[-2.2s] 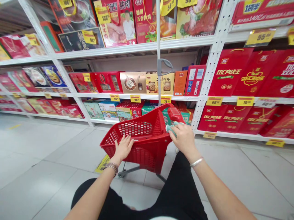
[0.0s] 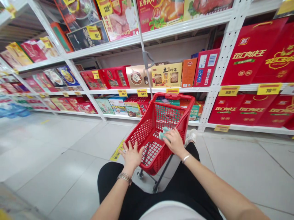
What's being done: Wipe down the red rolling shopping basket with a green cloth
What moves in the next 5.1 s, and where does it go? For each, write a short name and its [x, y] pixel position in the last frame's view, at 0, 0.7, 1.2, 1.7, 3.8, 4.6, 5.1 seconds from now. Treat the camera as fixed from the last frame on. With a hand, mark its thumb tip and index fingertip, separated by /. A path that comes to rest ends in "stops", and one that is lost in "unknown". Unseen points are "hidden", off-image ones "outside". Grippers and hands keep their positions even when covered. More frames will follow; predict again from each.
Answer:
red rolling shopping basket: [159, 132] [160, 129] [150, 126] [150, 126] [155, 138] [159, 132] [160, 133]
green cloth: [164, 133] [149, 155] [153, 145] [171, 139] [165, 136] [163, 132] [151, 134]
left hand: [142, 147]/[135, 142] [138, 145]/[132, 138] [137, 146]/[129, 141] [171, 167]/[161, 152] [117, 124]/[109, 123] [123, 122]/[115, 117] [127, 123]/[115, 116]
right hand: [164, 138]/[162, 138] [149, 158]/[150, 157] [151, 147]/[153, 147] [170, 141]/[170, 144] [170, 142]/[164, 138] [166, 131]/[162, 130] [152, 133]/[147, 135]

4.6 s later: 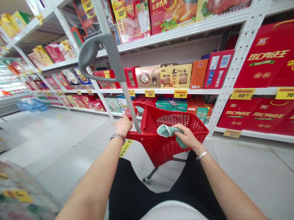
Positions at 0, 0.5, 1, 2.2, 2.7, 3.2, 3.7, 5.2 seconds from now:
red rolling shopping basket: [166, 132] [167, 133] [164, 136] [162, 132] [158, 130] [155, 126] [147, 125] [149, 129]
green cloth: [170, 132] [158, 133] [150, 138] [146, 132] [172, 125] [155, 131] [161, 124] [166, 117]
left hand: [131, 120]/[123, 115] [134, 121]/[124, 114] [127, 122]/[120, 118] [131, 120]/[121, 116] [133, 120]/[129, 115] [142, 117]/[139, 114] [126, 109]/[127, 108] [148, 127]/[146, 127]
right hand: [174, 132]/[170, 130] [158, 132]/[154, 134] [153, 141]/[148, 137] [147, 137]/[144, 132] [172, 127]/[170, 124] [155, 139]/[152, 132] [164, 129]/[159, 123] [167, 120]/[165, 119]

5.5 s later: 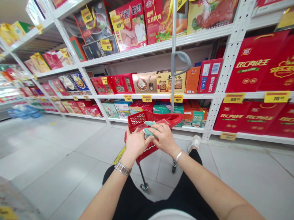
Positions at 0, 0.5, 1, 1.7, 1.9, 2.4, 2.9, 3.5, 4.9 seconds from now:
red rolling shopping basket: [149, 133] [148, 134] [147, 135] [149, 139] [147, 140] [151, 142] [158, 139] [164, 137] [166, 137]
green cloth: [148, 129] [170, 118] [145, 133] [168, 132] [159, 150] [185, 138] [171, 137] [171, 137] [169, 140]
left hand: [151, 134]/[145, 134] [150, 138]/[142, 138] [146, 139]/[141, 139] [152, 138]/[149, 127] [151, 140]/[151, 127] [138, 134]/[137, 128] [133, 145]/[135, 142] [154, 155]/[154, 153] [152, 156]/[153, 156]
right hand: [149, 136]/[147, 131] [170, 118]/[169, 119] [142, 138]/[144, 135] [169, 133]/[167, 132] [160, 150]/[157, 148] [187, 136]/[185, 137] [166, 139]/[167, 139] [170, 136]/[172, 136] [166, 140]/[168, 142]

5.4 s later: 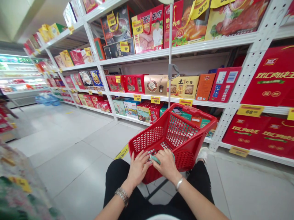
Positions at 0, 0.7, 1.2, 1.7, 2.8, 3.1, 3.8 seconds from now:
red rolling shopping basket: [169, 144] [169, 141] [169, 137] [171, 133] [163, 136] [160, 137] [158, 140]
green cloth: [156, 159] [176, 143] [172, 160] [180, 156] [187, 151] [185, 156] [191, 141]
left hand: [148, 160]/[151, 155] [150, 146]/[143, 139] [158, 147]/[148, 141] [181, 168]/[169, 152] [154, 137]/[150, 131] [149, 139]/[145, 136] [124, 131]/[123, 125]
right hand: [153, 158]/[157, 161] [174, 143]/[175, 145] [170, 160]/[171, 163] [179, 154]/[180, 159] [185, 149]/[186, 154] [181, 153]/[183, 158] [190, 140]/[191, 142]

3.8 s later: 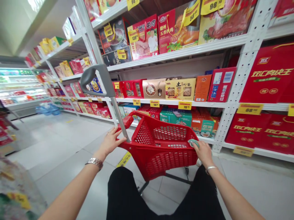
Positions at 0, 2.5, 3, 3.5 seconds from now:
red rolling shopping basket: [160, 144] [166, 150] [165, 150] [167, 149]
green cloth: [193, 144] [161, 152] [190, 145] [145, 153]
right hand: [193, 142]/[193, 145] [161, 152]/[162, 153] [190, 147]/[187, 144] [148, 158]/[143, 144]

